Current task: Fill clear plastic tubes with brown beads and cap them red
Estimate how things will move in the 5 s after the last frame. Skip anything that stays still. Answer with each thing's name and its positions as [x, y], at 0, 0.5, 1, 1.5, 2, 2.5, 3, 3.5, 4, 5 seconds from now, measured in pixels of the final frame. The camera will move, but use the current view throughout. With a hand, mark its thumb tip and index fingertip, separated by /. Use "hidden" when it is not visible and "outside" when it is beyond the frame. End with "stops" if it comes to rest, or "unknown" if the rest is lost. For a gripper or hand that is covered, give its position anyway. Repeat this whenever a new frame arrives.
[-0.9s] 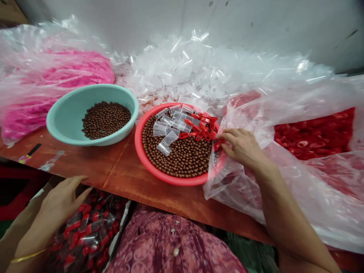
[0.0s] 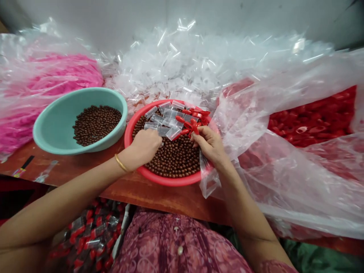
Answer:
clear plastic tube: [169, 147] [180, 148] [169, 147] [167, 150] [163, 150] [170, 159] [172, 167] hidden hidden hidden
red plastic cap: [195, 130] [195, 130] [198, 127] [173, 139] [161, 146] [173, 157] [177, 167] hidden hidden hidden
clear plastic tube: hidden hidden hidden hidden hidden hidden [155, 146] [155, 146] [156, 143] [174, 145]
red plastic cap: hidden hidden hidden hidden hidden hidden hidden [169, 143] [184, 128] [190, 124]
left hand: [160, 143]/[158, 146] [179, 153]/[181, 152] [175, 152]/[175, 145] [173, 154]/[173, 150] [174, 156]/[169, 152] [173, 167]/[170, 165] [174, 170]/[173, 166] [85, 206]/[86, 209] [160, 146]/[152, 144] [177, 151]/[179, 142]
right hand: [193, 135]/[192, 137] [193, 134]/[191, 136] [196, 130]/[195, 130] [178, 142]/[178, 136] [176, 155]/[166, 141] [178, 129]/[165, 123] [179, 130]/[159, 130] [172, 144]/[173, 144] [183, 135]/[183, 129] [188, 129]/[190, 125]

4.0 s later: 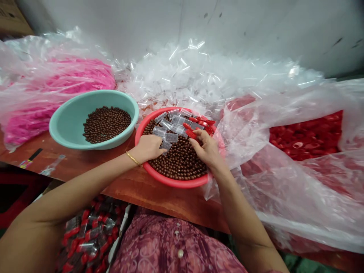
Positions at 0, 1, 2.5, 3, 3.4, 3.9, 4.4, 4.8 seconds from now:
clear plastic tube: [164, 146] [184, 148] [166, 142] [168, 143] [169, 145] [168, 145] [167, 145] [165, 147]
red plastic cap: [191, 133] [197, 130] [188, 145] [193, 133] [184, 138] [177, 138] [176, 139] [174, 141]
left hand: [167, 149]/[159, 147] [185, 154]/[187, 146] [175, 147]/[172, 140] [175, 153]/[175, 143] [175, 153]/[177, 144] [176, 153]/[176, 147] stops
right hand: [190, 140]/[190, 135] [196, 135]/[197, 131] [186, 149]/[187, 145] [185, 137]/[184, 137] [178, 143]/[176, 139] [178, 144]/[175, 144] [183, 143]/[179, 139] [181, 149]/[171, 137]

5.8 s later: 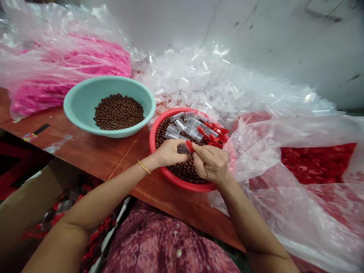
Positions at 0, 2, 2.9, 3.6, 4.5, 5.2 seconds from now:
clear plastic tube: hidden [171, 135] [182, 138] [201, 152] [189, 146] [187, 152]
red plastic cap: hidden [209, 142] [222, 137] [225, 132] [217, 134] [194, 146]
left hand: [189, 157]/[186, 154] [98, 177]/[97, 176] [185, 140]/[182, 140] [203, 158]/[203, 151] [193, 152]/[195, 148] [188, 159]/[190, 154]
right hand: [197, 152]/[190, 147] [210, 143]/[207, 142] [222, 140]/[217, 136] [226, 137]/[219, 130] [219, 139]/[213, 131] [197, 153]/[190, 140]

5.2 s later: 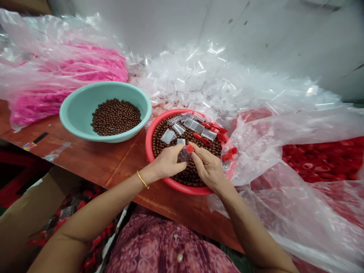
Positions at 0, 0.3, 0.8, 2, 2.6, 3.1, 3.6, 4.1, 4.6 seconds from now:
clear plastic tube: [184, 155] [182, 156] [181, 156] [85, 195] hidden hidden hidden hidden hidden
red plastic cap: [190, 149] [189, 151] [186, 152] [93, 189] hidden hidden hidden hidden hidden
clear plastic tube: [181, 143] [181, 143] [181, 143] [181, 143] [181, 143] [180, 148] [186, 155] [207, 151] [194, 151]
red plastic cap: [229, 155] [229, 155] [229, 155] [228, 155] [192, 153] [211, 147] [215, 138] [227, 136] [214, 133]
left hand: [185, 162]/[186, 157] [183, 163]/[184, 159] [184, 162]/[182, 160] [90, 188]/[89, 196] [179, 144]/[184, 145] [176, 151]/[171, 150] [179, 154]/[178, 158] [201, 158]/[202, 153] [194, 157]/[193, 151]
right hand: [192, 155]/[185, 143] [190, 157]/[181, 147] [190, 158]/[181, 147] [234, 156]/[226, 150] [183, 156]/[190, 156] [201, 147]/[200, 147] [209, 136]/[207, 133] [229, 132]/[217, 134] [213, 137]/[209, 133]

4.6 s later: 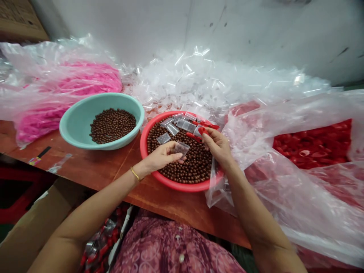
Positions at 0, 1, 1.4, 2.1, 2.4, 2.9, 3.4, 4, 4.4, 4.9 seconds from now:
clear plastic tube: [181, 149] [175, 153] [176, 157] [179, 170] [172, 163] [175, 169] [132, 173] hidden hidden hidden
red plastic cap: [202, 131] [180, 148] [180, 154] [182, 169] [178, 161] [178, 167] [136, 168] hidden hidden hidden
clear plastic tube: hidden hidden hidden [166, 151] [166, 151] [166, 151] [166, 151] [166, 151] [170, 155] [174, 152]
left hand: [185, 156]/[185, 150] [183, 160]/[182, 154] [179, 165]/[177, 164] [180, 174]/[179, 169] [177, 168]/[174, 167] [176, 173]/[176, 167] [142, 170]/[137, 174] [152, 152]/[160, 153] [168, 151]/[166, 155] [185, 157]/[184, 158]
right hand: [202, 135]/[200, 132] [186, 152]/[177, 146] [188, 144]/[180, 149] [182, 136]/[165, 134] [194, 126]/[174, 135] [173, 140]/[161, 131] [182, 139]/[182, 139] [195, 140]/[195, 140] [195, 140]/[194, 139] [199, 136]/[197, 136]

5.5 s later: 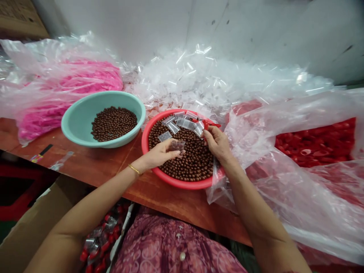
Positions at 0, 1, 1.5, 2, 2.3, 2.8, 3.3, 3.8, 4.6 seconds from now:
clear plastic tube: [177, 147] [177, 150] [172, 147] [168, 147] [173, 151] [177, 163] [181, 164] [183, 165] hidden
red plastic cap: [205, 126] [189, 140] [175, 140] [171, 142] [177, 147] [182, 161] [185, 162] [186, 162] [186, 159]
red plastic cap: hidden [197, 129] [191, 146] [182, 155] [186, 154] [187, 157] [188, 160] hidden hidden
left hand: [180, 155]/[185, 149] [176, 158]/[176, 156] [174, 153]/[175, 151] [176, 156]/[173, 151] [176, 160]/[173, 157] [177, 168]/[177, 163] [179, 169]/[178, 163] [179, 168]/[179, 164] [178, 159]/[176, 162]
right hand: [204, 131]/[203, 135] [191, 134]/[191, 133] [179, 144]/[177, 140] [174, 156]/[169, 138] [186, 140]/[174, 140] [173, 140]/[165, 136] [177, 136]/[162, 145] [177, 138]/[163, 145] [187, 135]/[169, 149]

